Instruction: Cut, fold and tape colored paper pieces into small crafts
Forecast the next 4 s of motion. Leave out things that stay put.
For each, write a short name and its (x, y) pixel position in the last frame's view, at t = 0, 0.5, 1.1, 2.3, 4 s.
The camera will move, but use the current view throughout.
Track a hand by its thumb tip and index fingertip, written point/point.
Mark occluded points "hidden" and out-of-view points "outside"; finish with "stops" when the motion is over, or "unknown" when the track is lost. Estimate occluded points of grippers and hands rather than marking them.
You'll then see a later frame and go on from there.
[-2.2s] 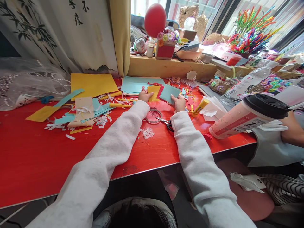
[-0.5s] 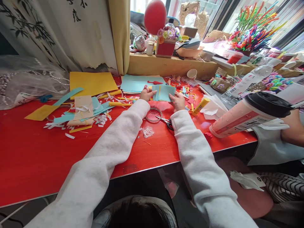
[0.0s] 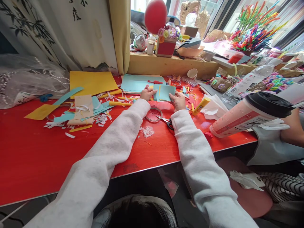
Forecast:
left hand: (156, 91)/(154, 92) (156, 91)/(154, 83) (158, 91)/(156, 87) (148, 85)/(145, 84) unknown
right hand: (170, 93)/(171, 92) (167, 94)/(168, 93) (168, 93)/(168, 92) (168, 99)/(169, 95) (165, 101)/(165, 96)

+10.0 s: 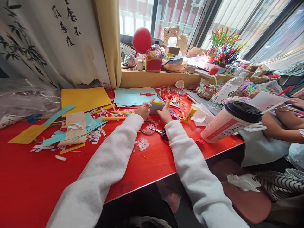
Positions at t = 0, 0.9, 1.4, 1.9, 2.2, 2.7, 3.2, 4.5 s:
stack of light blue paper squares: (157, 107) (156, 108) (154, 108) (155, 108) (154, 107) (154, 102) (157, 103) (154, 103)
left hand: (149, 108)/(153, 99) (150, 109)/(152, 101) (150, 109)/(153, 101) (149, 109)/(153, 101) (149, 110)/(149, 102) (152, 108)/(151, 105) (151, 99)/(151, 99) (143, 97)/(146, 103)

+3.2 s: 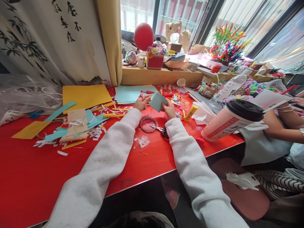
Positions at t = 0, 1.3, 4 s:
left hand: (152, 97)/(152, 97) (144, 94)/(147, 101) (147, 109)/(153, 99)
right hand: (161, 101)/(160, 101) (162, 101)/(158, 99) (166, 105)/(165, 102)

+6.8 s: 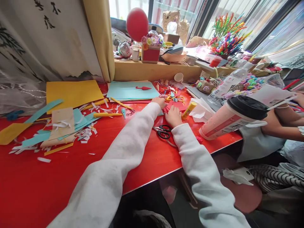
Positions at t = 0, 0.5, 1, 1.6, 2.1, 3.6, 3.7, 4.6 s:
stack of red paper squares: (175, 107) (173, 105) (174, 105) (167, 101) (175, 100) (172, 102) stops
left hand: (168, 105)/(164, 102) (167, 110)/(163, 104) (168, 109)/(168, 103) (163, 102)/(163, 95) (168, 100)/(167, 94) (168, 107)/(167, 97) (168, 107)/(167, 97) unknown
right hand: (164, 113)/(172, 107) (168, 111)/(169, 107) (171, 113)/(175, 105) (176, 108)/(178, 105) (177, 102)/(178, 101) unknown

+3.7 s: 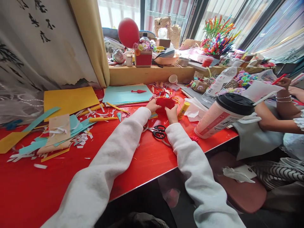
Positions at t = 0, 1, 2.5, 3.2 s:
right hand: (166, 106)/(171, 103) (168, 106)/(172, 100) (166, 107)/(173, 96) (173, 101)/(172, 101)

